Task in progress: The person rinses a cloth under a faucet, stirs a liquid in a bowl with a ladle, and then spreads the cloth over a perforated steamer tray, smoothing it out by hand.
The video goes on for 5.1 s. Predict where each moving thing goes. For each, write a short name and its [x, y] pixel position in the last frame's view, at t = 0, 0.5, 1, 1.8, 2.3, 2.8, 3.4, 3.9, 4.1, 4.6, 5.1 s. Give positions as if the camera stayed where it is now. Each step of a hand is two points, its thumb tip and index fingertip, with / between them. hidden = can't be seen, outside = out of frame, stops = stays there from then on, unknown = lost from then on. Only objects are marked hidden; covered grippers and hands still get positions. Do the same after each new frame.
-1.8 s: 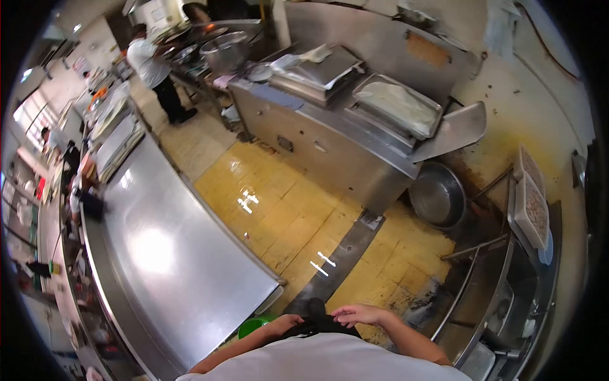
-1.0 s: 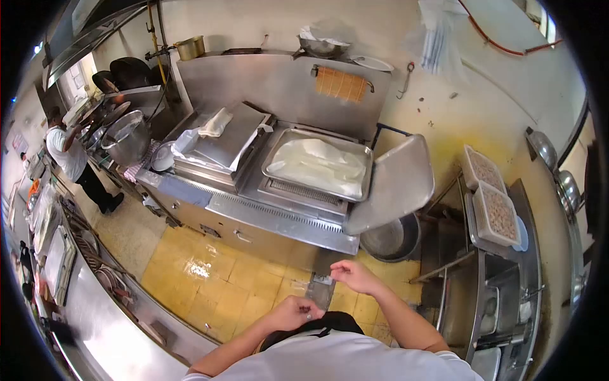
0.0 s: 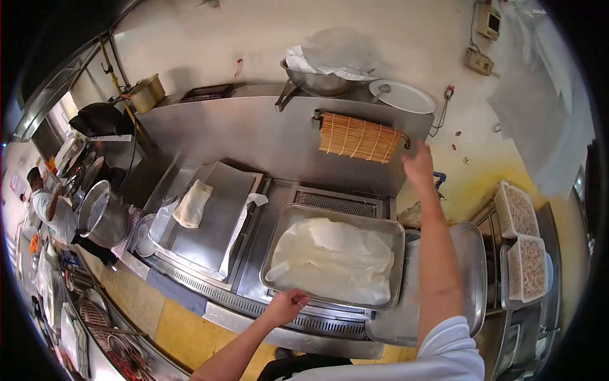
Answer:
swivel faucet draped with bamboo mat: [360, 137] [322, 164] [321, 163] [321, 163] [321, 163] [321, 163] [321, 163] [321, 163] [321, 163] [321, 163] [316, 159]
left hand: [307, 301]/[305, 298] [310, 259]/[316, 257] [317, 222]/[330, 220] [187, 290]/[191, 290] [235, 321]/[254, 326] [220, 318]/[238, 329] [294, 236]/[306, 243] [310, 221]/[326, 228] [308, 225]/[324, 229] [310, 215]/[319, 220] [319, 226]/[325, 223]
right hand: [404, 153]/[417, 141] [315, 224]/[323, 207] [328, 220]/[318, 220] [298, 244]/[295, 243] [307, 234]/[306, 234] [307, 237]/[305, 236] [312, 237]/[308, 233] [321, 223]/[313, 225] [318, 220]/[307, 228] [324, 176]/[333, 169] [325, 173]/[330, 185]

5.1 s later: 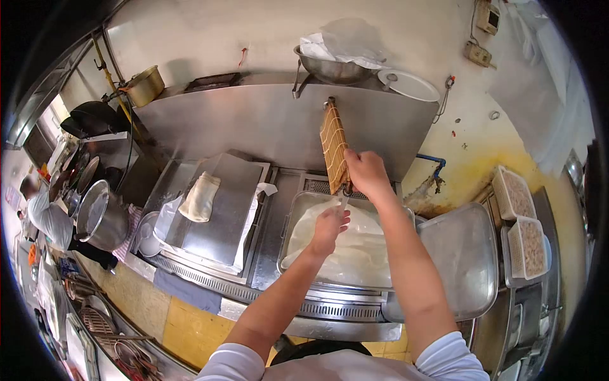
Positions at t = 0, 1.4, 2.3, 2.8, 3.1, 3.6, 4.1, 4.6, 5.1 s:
swivel faucet draped with bamboo mat: [334, 145] [350, 142] [367, 127] stops
metal ladle with wooden handle: hidden hidden hidden hidden hidden [112, 233] [112, 233] [114, 200] [128, 218]
left hand: [339, 210]/[344, 208] [337, 243]/[338, 246] [248, 302]/[246, 296] [143, 348]/[142, 343] [115, 344]/[114, 341] [84, 289]/[84, 285] [78, 244]/[76, 237] [78, 239]/[78, 235] [80, 239]/[79, 235]
right hand: [349, 157]/[353, 169] [374, 151]/[377, 149] [260, 295]/[261, 295] [150, 351]/[143, 341] [110, 340]/[109, 337] [82, 284]/[80, 281] [75, 241]/[70, 237] [73, 191]/[76, 185] [86, 220]/[89, 218]

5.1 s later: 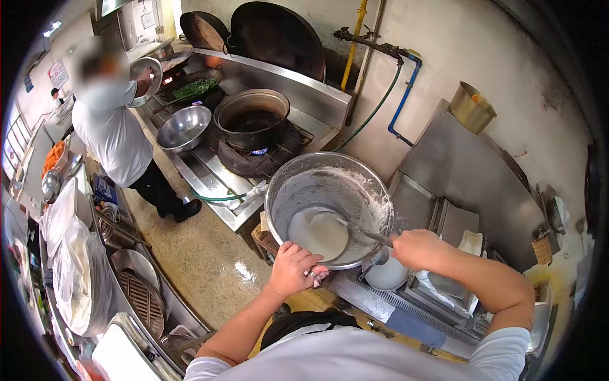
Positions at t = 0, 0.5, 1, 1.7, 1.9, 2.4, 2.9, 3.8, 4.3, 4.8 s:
metal ladle with wooden handle: [357, 230] [349, 242] [357, 229] [342, 245] [338, 225] [360, 249] [364, 234] [355, 223] [343, 245] [336, 223]
right hand: [401, 255]/[405, 253] [398, 262]/[401, 261] [402, 259]/[391, 242] [394, 255]/[385, 248] [387, 255]/[376, 237] [406, 255]/[399, 250] [407, 252]/[399, 241] [397, 257]/[387, 238] [394, 267]/[395, 261] [391, 264]/[385, 248]

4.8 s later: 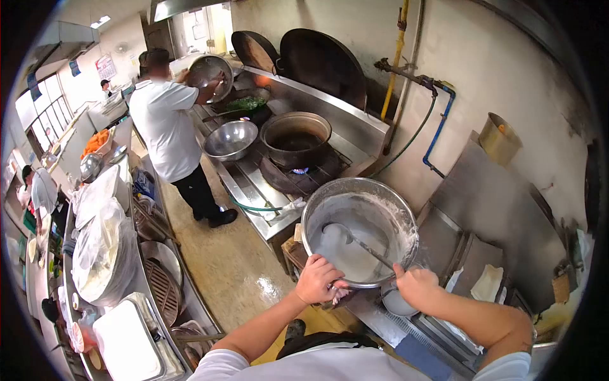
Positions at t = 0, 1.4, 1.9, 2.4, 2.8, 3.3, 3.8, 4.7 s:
metal ladle with wooden handle: [363, 245] [375, 248] [362, 263] [377, 266] [385, 249] [366, 250] [365, 260] [378, 256]
right hand: [406, 284]/[402, 269] [406, 286]/[403, 273] [402, 288]/[399, 275] [411, 283]/[409, 275] [419, 281]/[417, 276] [408, 284]/[404, 270] [408, 281]/[404, 275] [388, 241]/[395, 254]

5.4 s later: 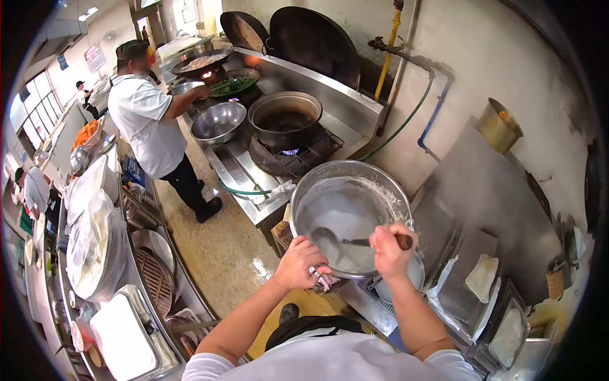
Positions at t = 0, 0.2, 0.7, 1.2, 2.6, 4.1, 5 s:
metal ladle with wooden handle: [354, 242] [358, 227] [350, 238] [351, 250] [371, 252] [374, 247] [369, 243]
right hand: [375, 232]/[380, 244] [360, 231]/[369, 243] [360, 238]/[367, 252] [381, 247]/[385, 254] [368, 264]/[380, 277] [373, 262]/[380, 273] [366, 263]/[373, 274]

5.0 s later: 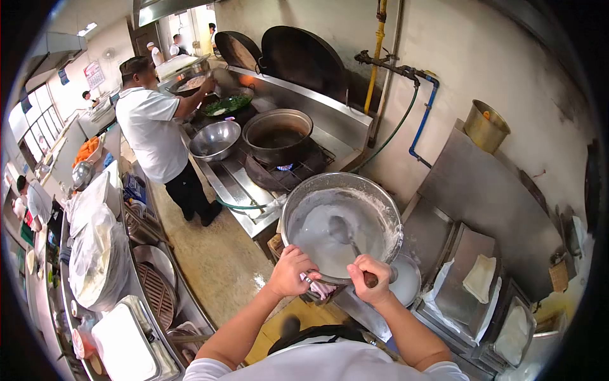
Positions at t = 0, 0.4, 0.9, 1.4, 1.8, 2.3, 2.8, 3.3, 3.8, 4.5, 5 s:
metal ladle with wooden handle: [353, 247] [346, 247] [342, 255] [344, 268] [354, 274] [354, 275] [352, 277] [346, 279] [341, 281] [346, 257] [349, 255]
right hand: [351, 266]/[359, 276] [356, 257]/[362, 268] [354, 253]/[361, 262] [358, 267]/[364, 278] [355, 276]/[367, 286] [359, 274]/[370, 286] [355, 278]/[368, 287] [350, 282]/[365, 289] [349, 279]/[363, 288] [351, 274]/[362, 283] [361, 266]/[368, 276]

